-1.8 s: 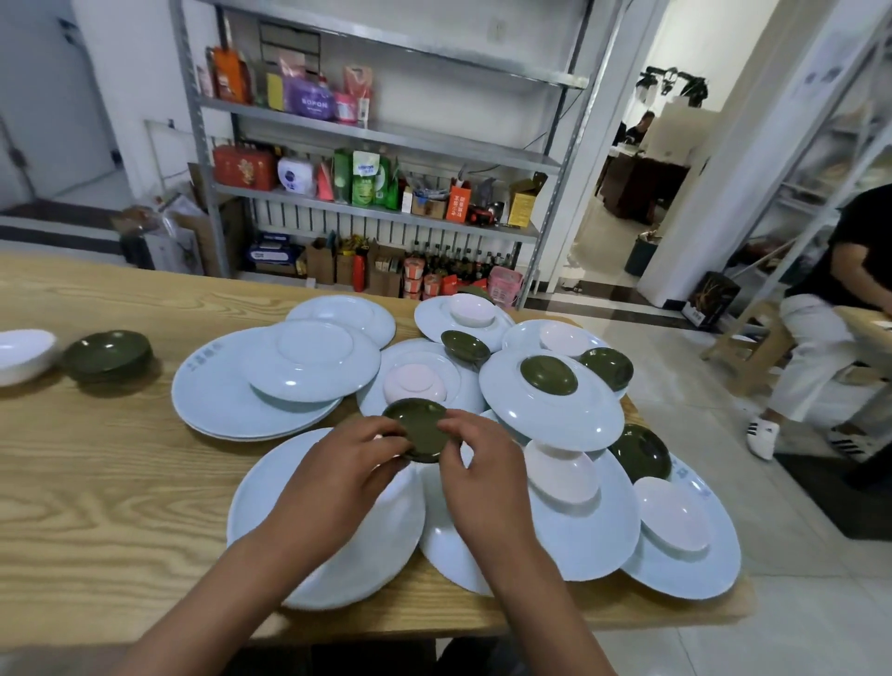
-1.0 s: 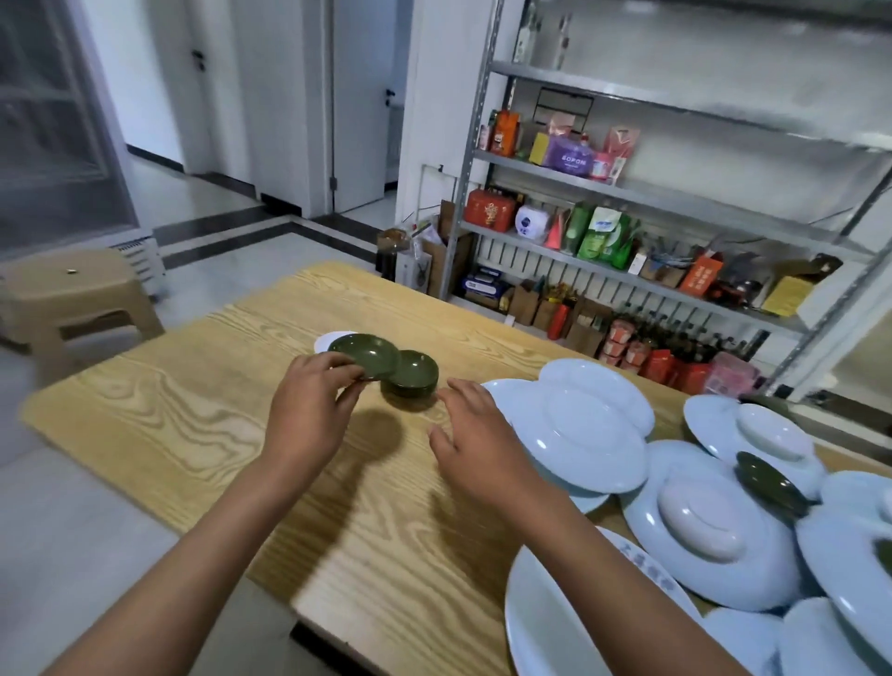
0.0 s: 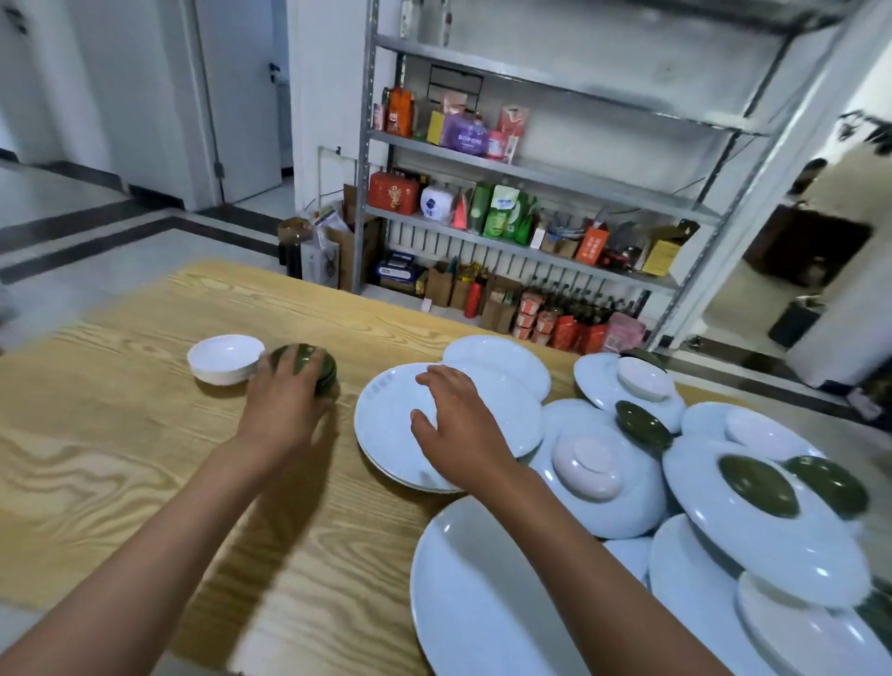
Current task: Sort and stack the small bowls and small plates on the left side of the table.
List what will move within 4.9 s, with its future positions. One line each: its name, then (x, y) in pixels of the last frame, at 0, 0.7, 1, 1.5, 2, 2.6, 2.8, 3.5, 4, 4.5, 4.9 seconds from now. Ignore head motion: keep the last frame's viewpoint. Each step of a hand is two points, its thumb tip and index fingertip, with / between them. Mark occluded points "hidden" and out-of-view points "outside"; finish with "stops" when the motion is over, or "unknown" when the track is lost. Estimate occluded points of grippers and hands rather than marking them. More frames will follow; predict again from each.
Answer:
small white dish: (587, 467) (587, 467) (578, 465) (566, 455) (543, 449) (308, 405) (233, 379) (225, 350) stops
left hand: (325, 397)/(316, 348) (550, 475)/(561, 421) (537, 495)/(550, 439) (522, 492)/(516, 426) (495, 469)/(486, 406) (287, 446)/(281, 428) (215, 419)/(206, 404) (216, 372)/(201, 352) (264, 439)/(264, 386) (470, 421)/(474, 371) (586, 475)/(595, 426)
right hand: (416, 406)/(418, 370) (562, 495)/(590, 438) (566, 492)/(590, 441) (564, 482)/(594, 428) (559, 470)/(551, 439) (351, 431)/(333, 398) (299, 454)/(284, 402) (272, 450)/(268, 426) (281, 460)/(279, 425) (556, 397)/(557, 368) (657, 441)/(643, 436)

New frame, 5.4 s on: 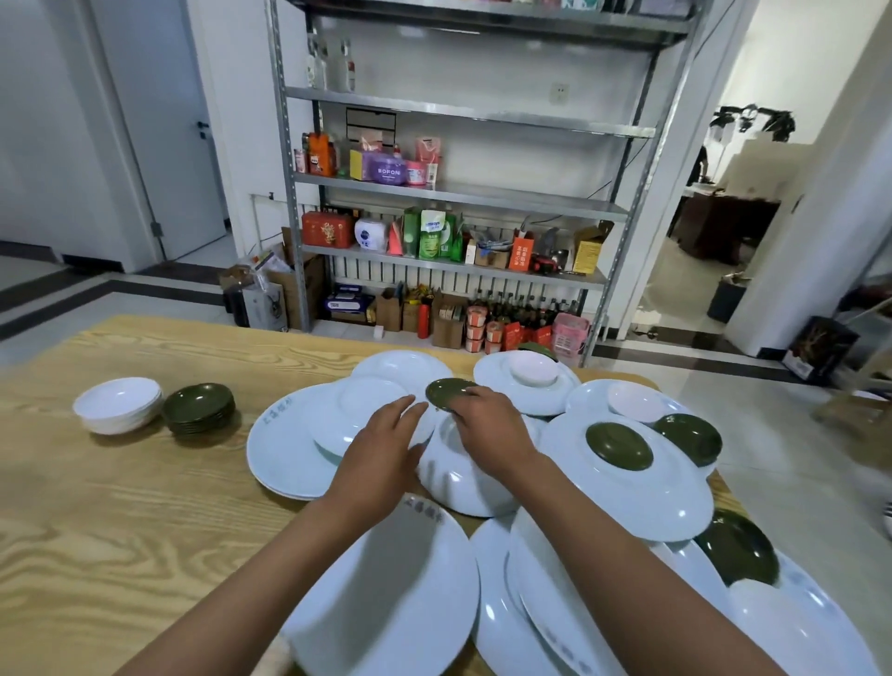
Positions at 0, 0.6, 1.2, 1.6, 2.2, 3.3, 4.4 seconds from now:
small dark green dish: (450, 392) (273, 403) (197, 399) stops
small white dish: (619, 572) (619, 572) (619, 572) (619, 572) (619, 572) (653, 600) (517, 494)
left hand: (420, 438)/(422, 395) (252, 430)/(262, 418) (188, 426)/(192, 414) (210, 423)/(217, 396) (458, 442)/(473, 412) (589, 576)/(616, 564) (504, 519)/(509, 496)
right hand: (469, 419)/(451, 410) (287, 421)/(273, 403) (261, 427)/(251, 396) (296, 418)/(288, 384) (532, 432)/(536, 392) (657, 616)/(643, 598) (548, 521)/(535, 504)

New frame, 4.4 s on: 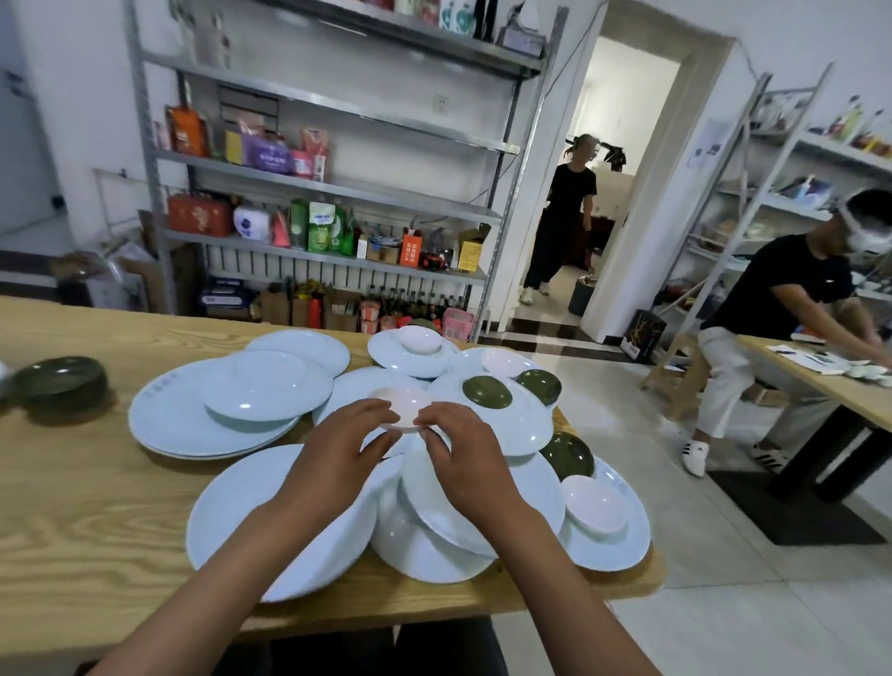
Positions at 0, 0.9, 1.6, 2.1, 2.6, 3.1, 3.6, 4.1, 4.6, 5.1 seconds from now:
small white dish: (401, 407) outside outside outside outside stops
left hand: (393, 433)/(397, 418) outside outside outside outside outside (236, 417)/(238, 375) (471, 457)/(472, 408) (552, 474)/(557, 429) (546, 476)/(551, 429)
right hand: (427, 428)/(417, 419) (44, 417)/(46, 370) (7, 434)/(5, 394) outside (2, 426)/outside (54, 410)/(50, 371) (280, 425)/(282, 382) (512, 454)/(519, 425) (582, 518)/(576, 494) (605, 515)/(595, 502)

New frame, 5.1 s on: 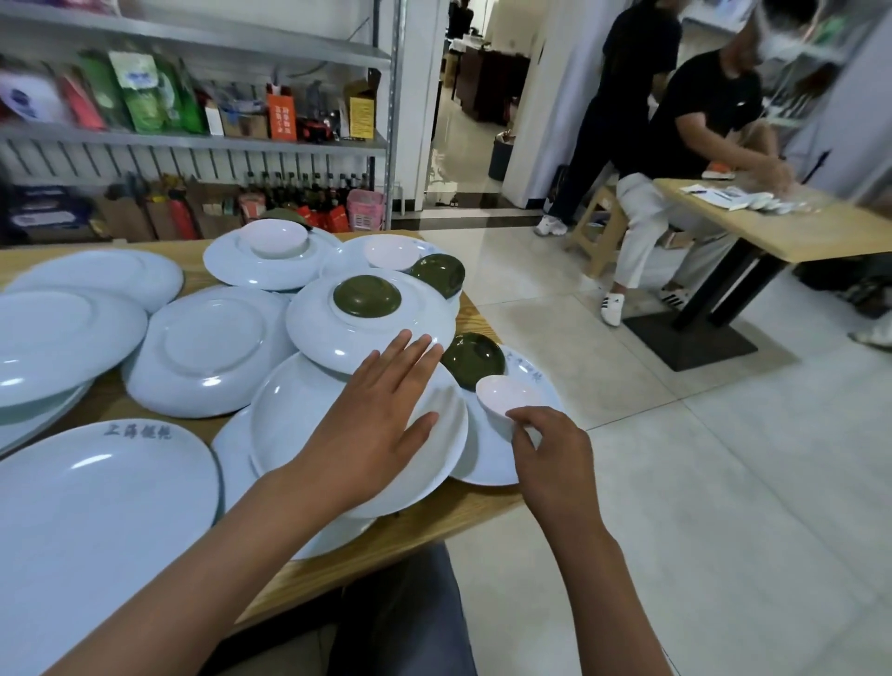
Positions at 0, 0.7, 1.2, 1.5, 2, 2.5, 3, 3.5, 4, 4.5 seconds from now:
small white dish: (509, 397) (100, 313) outside outside outside outside stops
small dark green dish: (472, 360) (472, 360) (472, 360) (472, 360) (472, 360) (472, 360) (472, 360) (472, 360) (469, 361) (494, 354)
left hand: (440, 406)/(442, 343) (51, 371)/(42, 318) outside outside outside outside outside (285, 321)/(279, 272) (444, 360)/(450, 317) (462, 362)/(469, 318)
right hand: (520, 427)/(508, 414) (118, 358)/(79, 349) outside outside outside outside (20, 365)/(26, 304) (342, 320)/(355, 285) (486, 385)/(473, 358) (506, 371)/(493, 359)

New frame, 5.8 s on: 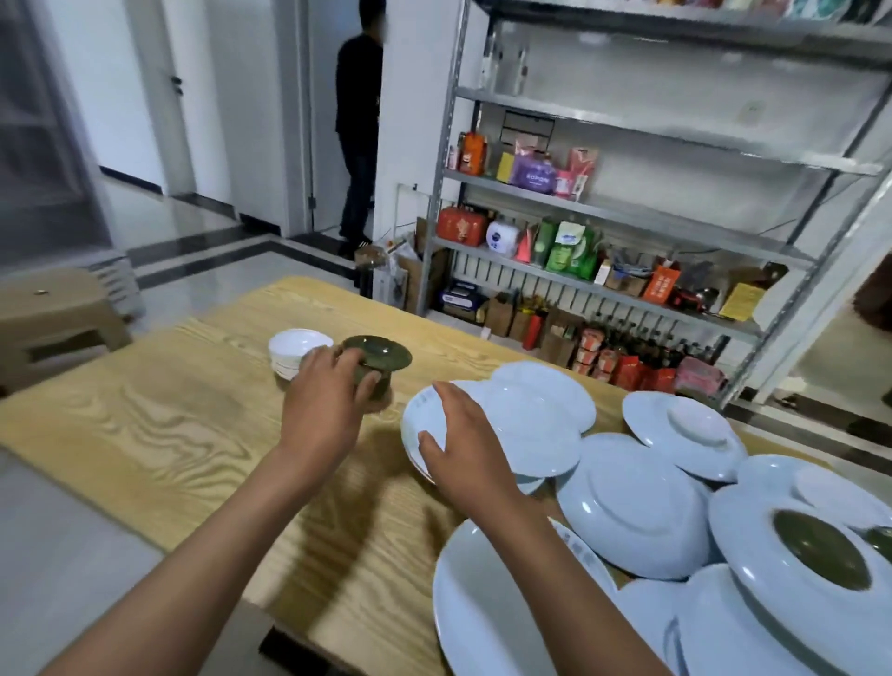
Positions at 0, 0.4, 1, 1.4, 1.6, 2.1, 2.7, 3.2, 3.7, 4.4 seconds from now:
small dark green dish: (375, 353) (361, 366) (357, 365) (357, 365) (357, 365) (357, 365) (357, 365) (357, 365) (357, 365) hidden
small dark green dish: (821, 548) (821, 548) (821, 548) (821, 548) (821, 548) (801, 532) (785, 489) (593, 426) (394, 370) (365, 364)
left hand: (371, 373)/(361, 363) (358, 376)/(348, 371) (400, 393)/(390, 365) (598, 488)/(614, 444) (705, 551)/(726, 503) (825, 576)/(828, 528) (754, 504)/(748, 487) (585, 422)/(598, 429) (385, 387)/(391, 374) (356, 395)/(377, 367)
right hand: (424, 427)/(436, 378) (404, 411)/(412, 367) (473, 416)/(481, 378) (681, 474)/(697, 438) (803, 529)/(823, 501) (787, 540)/(829, 526) (770, 508)/(820, 488) (573, 457)/(626, 397) (425, 422)/(442, 374) (421, 405)/(429, 361)

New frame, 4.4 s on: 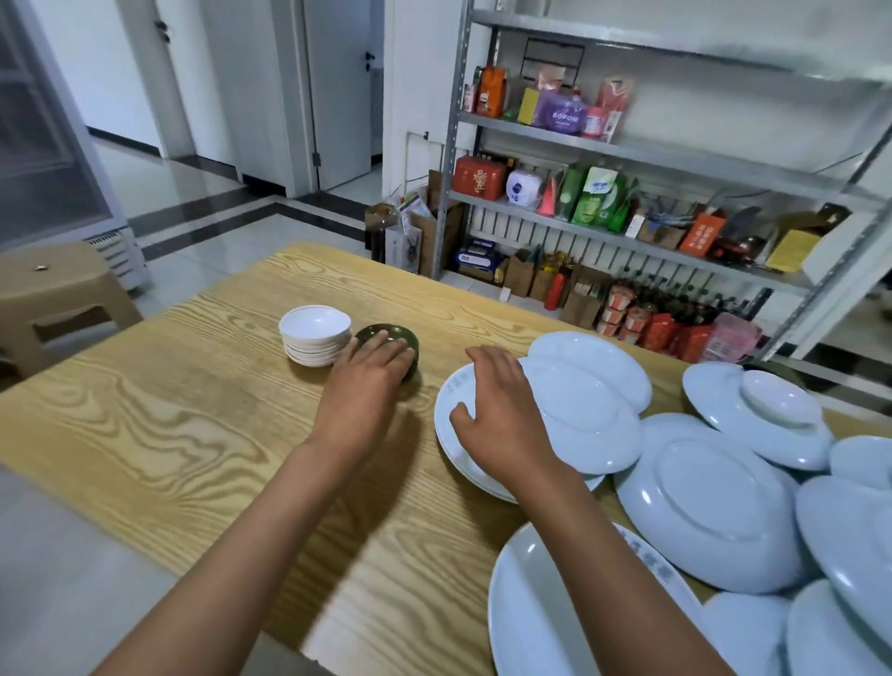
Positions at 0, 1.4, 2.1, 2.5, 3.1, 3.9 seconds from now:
small dark green dish: hidden outside outside outside (537, 348) (385, 340)
left hand: (384, 386)/(407, 351) outside outside outside (518, 387)/(517, 371) (370, 376)/(377, 350)
right hand: (463, 398)/(469, 344) outside outside outside (552, 377)/(565, 328) (449, 381)/(459, 335)

